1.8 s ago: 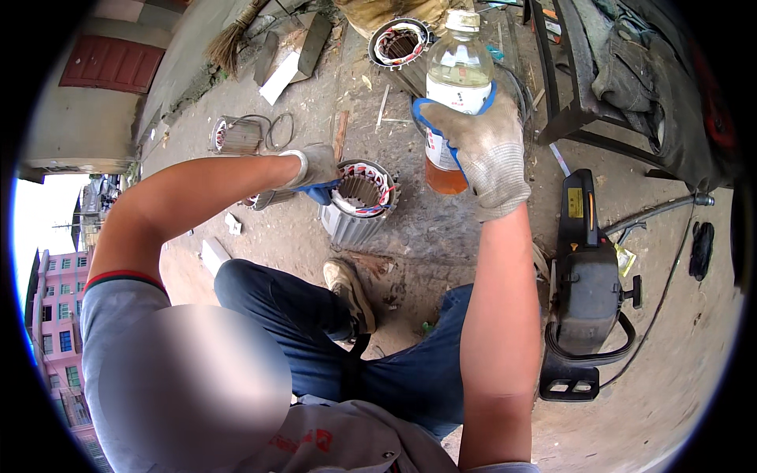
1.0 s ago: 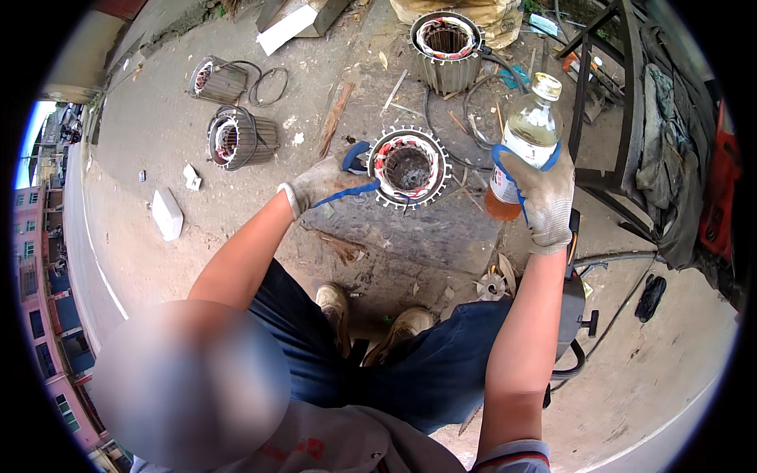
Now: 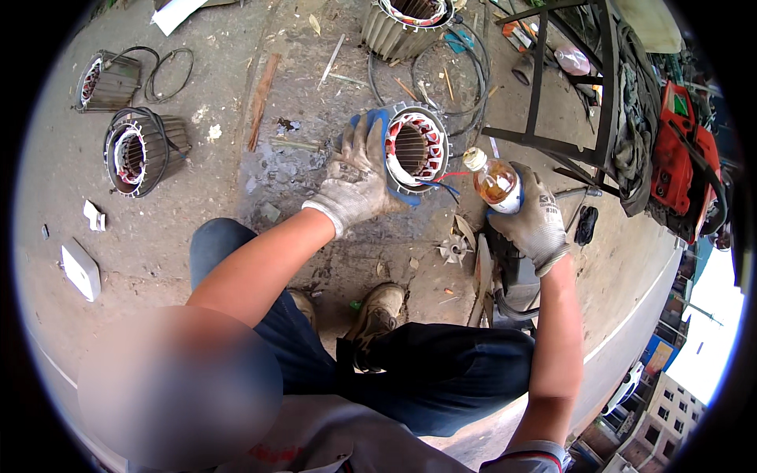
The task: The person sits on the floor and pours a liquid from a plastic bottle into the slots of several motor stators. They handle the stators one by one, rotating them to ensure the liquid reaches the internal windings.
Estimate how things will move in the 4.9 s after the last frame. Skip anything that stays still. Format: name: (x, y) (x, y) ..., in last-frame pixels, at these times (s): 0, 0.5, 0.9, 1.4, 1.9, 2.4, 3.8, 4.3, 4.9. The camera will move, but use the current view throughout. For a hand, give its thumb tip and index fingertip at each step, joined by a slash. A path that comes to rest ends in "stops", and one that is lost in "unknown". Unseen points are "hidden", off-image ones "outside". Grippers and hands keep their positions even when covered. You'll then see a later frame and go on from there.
plastic bottle of amber liquid: (500, 187) (491, 185) (491, 185) (496, 192) (496, 194) (489, 201) (491, 206) (493, 197) (493, 188)
silver motor stator with red and blue leads: (409, 149) (410, 149) (409, 148) (419, 157) stops
left hand: (407, 200)/(376, 114) (408, 199)/(378, 114) (409, 198)/(383, 113) (421, 207)/(403, 126) (422, 212)/(405, 130) (423, 214)/(404, 132) (423, 209)/(407, 129) (422, 208)/(407, 127) (423, 214)/(401, 129)
right hand: (497, 214)/(513, 166) (497, 210)/(508, 166) (497, 212)/(507, 170) (502, 214)/(514, 173) (503, 217)/(513, 178) (501, 224)/(509, 186) (504, 229)/(511, 194) (504, 220)/(512, 187) (504, 214)/(513, 177)

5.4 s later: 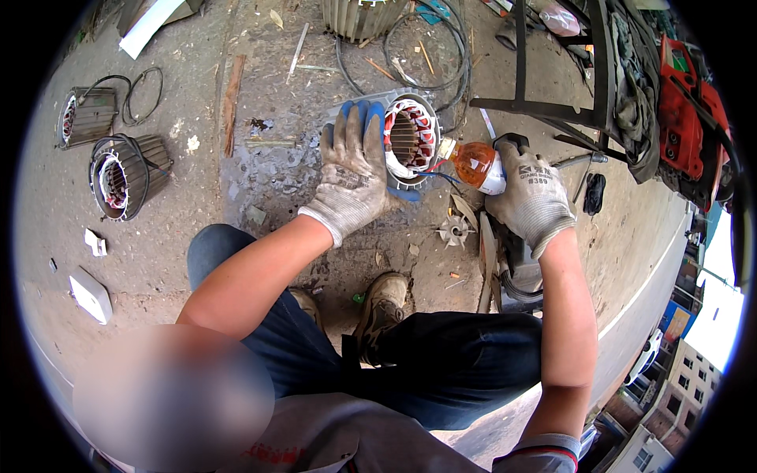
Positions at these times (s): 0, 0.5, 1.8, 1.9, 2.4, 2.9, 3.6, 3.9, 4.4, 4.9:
plastic bottle of amber liquid: (481, 167) (482, 150) (478, 148) (479, 148) (486, 147) (487, 154) (491, 156) (489, 168) (485, 155) (475, 130)
right hand: (497, 191)/(503, 154) (498, 176)/(506, 138) (496, 174)/(502, 139) (496, 174)/(502, 139) (505, 174)/(509, 139) (509, 180)/(512, 149) (509, 183)/(513, 151) (509, 192)/(511, 158) (506, 179)/(509, 148) (496, 156)/(500, 123)

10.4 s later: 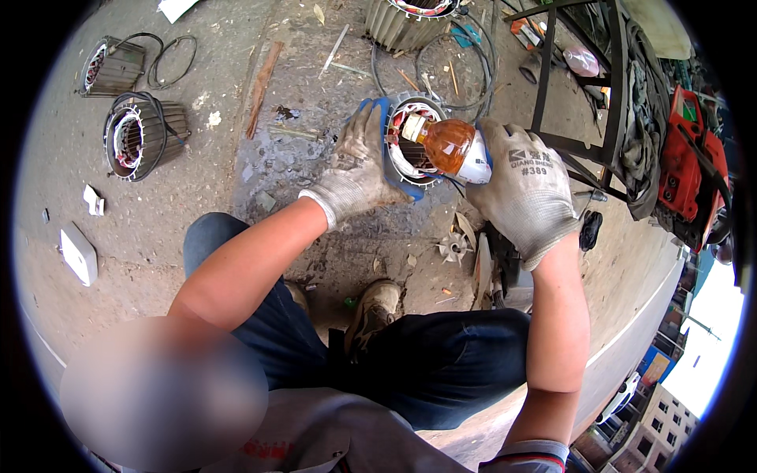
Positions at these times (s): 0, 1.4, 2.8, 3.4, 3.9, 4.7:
plastic bottle of amber liquid: (457, 149) (458, 174) (464, 188) (467, 180) (465, 179) (476, 187)
right hand: (484, 178)/(488, 133) (481, 203)/(486, 151) (495, 207)/(492, 172) (496, 205)/(494, 168) (494, 203)/(493, 165) (502, 208)/(502, 175)

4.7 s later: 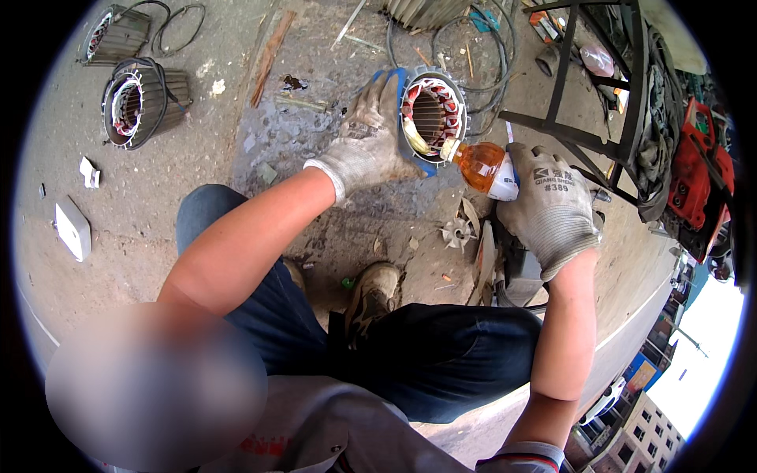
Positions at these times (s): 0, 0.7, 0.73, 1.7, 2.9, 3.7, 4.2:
plastic bottle of amber liquid: (490, 170) (462, 130) (463, 130) (455, 108) (462, 109) (473, 97) (478, 98)
left hand: (424, 172)/(393, 73) (415, 174)/(395, 72) (415, 174)/(393, 71) (408, 163)/(404, 89) (415, 175)/(388, 77) stops
right hand: (515, 195)/(517, 161) (493, 153)/(494, 124) (492, 152)/(494, 123) (485, 135)/(486, 104) (489, 135)/(494, 98) (495, 132)/(502, 90) (500, 129)/(505, 96)

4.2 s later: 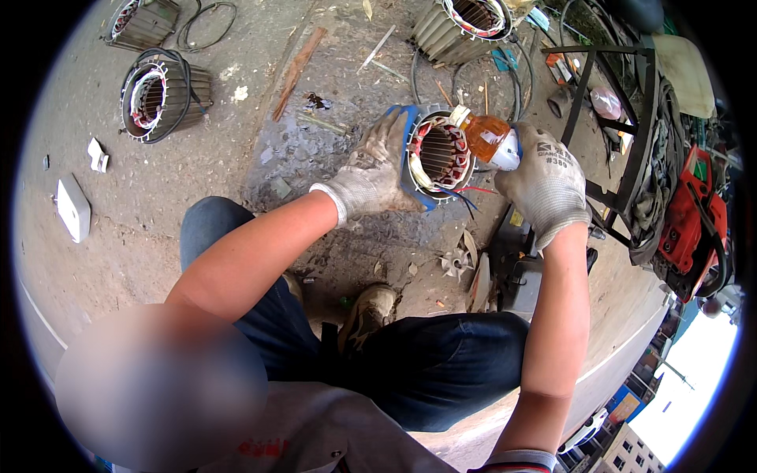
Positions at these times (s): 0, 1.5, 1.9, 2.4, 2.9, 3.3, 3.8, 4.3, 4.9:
plastic bottle of amber liquid: (493, 141) (501, 143) (502, 148) (505, 150) (509, 160) (509, 163) (511, 166) (501, 145) (478, 149)
right hand: (510, 173)/(518, 141) (520, 172)/(526, 146) (521, 177)/(528, 148) (523, 177)/(529, 153) (526, 190)/(532, 158) (527, 196)/(533, 161) (526, 197)/(534, 161) (520, 172)/(524, 147) (499, 181)/(505, 145)

